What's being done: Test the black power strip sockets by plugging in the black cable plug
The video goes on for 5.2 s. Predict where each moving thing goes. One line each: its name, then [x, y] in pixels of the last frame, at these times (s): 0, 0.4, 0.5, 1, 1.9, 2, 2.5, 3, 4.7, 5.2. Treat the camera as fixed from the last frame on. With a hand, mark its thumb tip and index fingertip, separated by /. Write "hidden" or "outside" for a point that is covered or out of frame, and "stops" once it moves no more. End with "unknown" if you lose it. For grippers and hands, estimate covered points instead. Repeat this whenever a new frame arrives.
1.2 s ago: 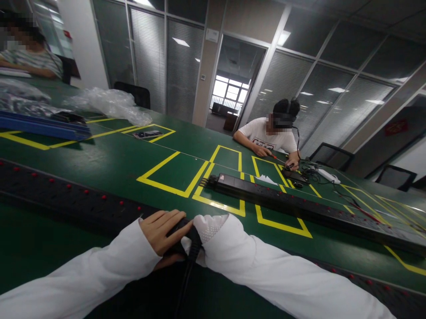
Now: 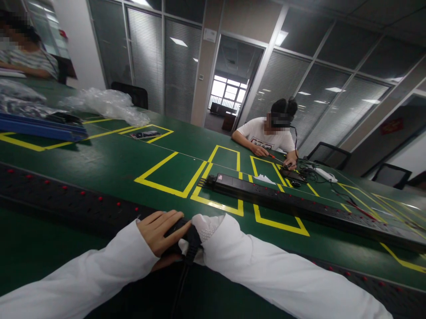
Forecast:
right hand: [191, 239]/[194, 224] [191, 239]/[193, 225] [191, 239]/[193, 225] [191, 239]/[193, 224] [190, 240]/[192, 224] [189, 241]/[192, 225] [185, 243]/[196, 225] [184, 244]/[196, 228] unknown

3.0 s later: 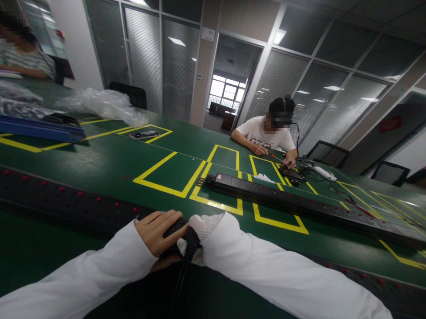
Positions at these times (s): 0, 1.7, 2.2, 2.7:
left hand: [175, 245]/[189, 225] [176, 246]/[194, 225] [178, 247]/[195, 225] [183, 252]/[197, 224]

